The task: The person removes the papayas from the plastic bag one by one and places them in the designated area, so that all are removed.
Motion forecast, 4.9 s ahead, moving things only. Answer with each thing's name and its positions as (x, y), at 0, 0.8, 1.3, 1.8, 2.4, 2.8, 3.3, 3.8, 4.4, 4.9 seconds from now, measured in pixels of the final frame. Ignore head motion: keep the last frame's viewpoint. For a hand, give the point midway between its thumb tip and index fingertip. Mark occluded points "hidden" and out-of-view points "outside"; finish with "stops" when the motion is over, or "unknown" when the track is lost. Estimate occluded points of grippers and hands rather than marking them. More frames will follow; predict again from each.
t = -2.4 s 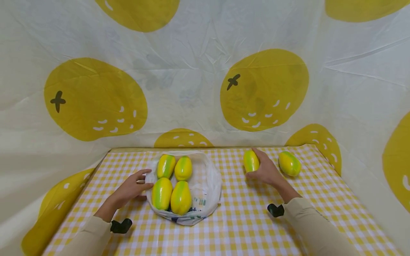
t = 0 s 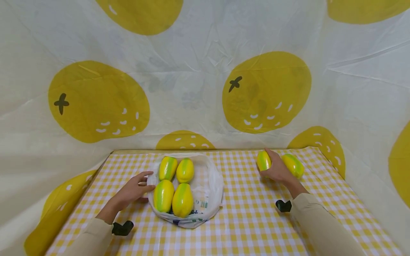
right hand: (268, 161) (269, 162) (266, 160) (261, 158) (245, 161) (234, 166) (226, 174) (219, 181) (207, 188) (198, 195)

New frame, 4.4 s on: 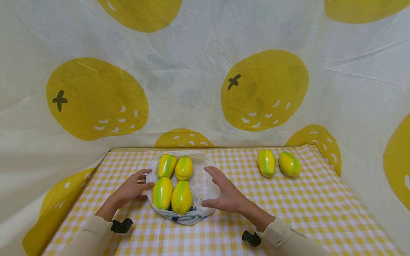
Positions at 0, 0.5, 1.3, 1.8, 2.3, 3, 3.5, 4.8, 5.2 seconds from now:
yellow-green papaya: (182, 197) (182, 197) (182, 197) (181, 197) (181, 197) (183, 195) (189, 190) (208, 174) (213, 170)
right hand: (206, 186) (197, 192) (180, 196) (179, 196) (178, 197) (183, 194) (190, 189) (209, 173) (214, 167)

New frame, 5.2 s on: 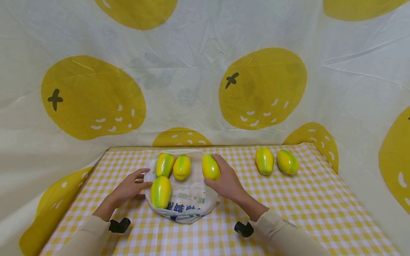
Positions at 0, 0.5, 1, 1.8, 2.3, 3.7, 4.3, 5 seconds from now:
yellow-green papaya: (211, 169) (219, 163) (224, 161) (231, 158) (235, 157) (240, 158) stops
right hand: (212, 166) (221, 161) (226, 159) (234, 156) (238, 156) (244, 156) stops

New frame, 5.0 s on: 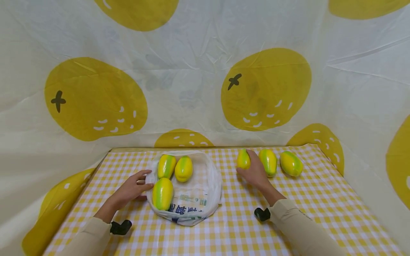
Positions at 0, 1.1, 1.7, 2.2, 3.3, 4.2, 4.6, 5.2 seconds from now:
right hand: (247, 159) (247, 158) (238, 157) (228, 159) (202, 164) (185, 164) (182, 167) (186, 167)

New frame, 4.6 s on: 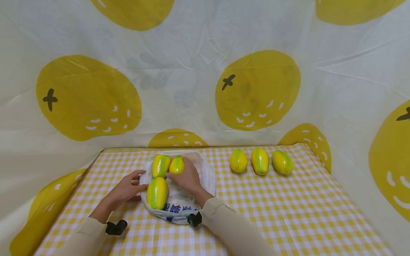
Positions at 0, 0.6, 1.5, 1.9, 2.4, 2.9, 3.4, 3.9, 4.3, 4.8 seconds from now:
yellow-green papaya: (177, 168) (179, 167) (187, 165) (195, 164) (204, 164) (214, 164) (222, 165) (232, 166) (240, 167) (251, 167)
right hand: (176, 166) (181, 167) (188, 165) (196, 164) (205, 165) (216, 165) (224, 165) (235, 166) (243, 167) (255, 167)

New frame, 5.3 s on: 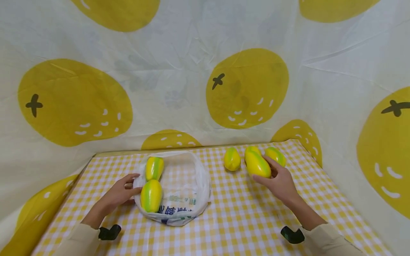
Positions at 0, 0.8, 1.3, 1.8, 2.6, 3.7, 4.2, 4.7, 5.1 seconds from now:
yellow-green papaya: (258, 166) (275, 173) (283, 176) (286, 180) (285, 183) (287, 186) stops
right hand: (263, 165) (279, 173) (286, 177) (289, 180) (290, 182) (290, 175) (256, 167) (232, 167) (216, 171)

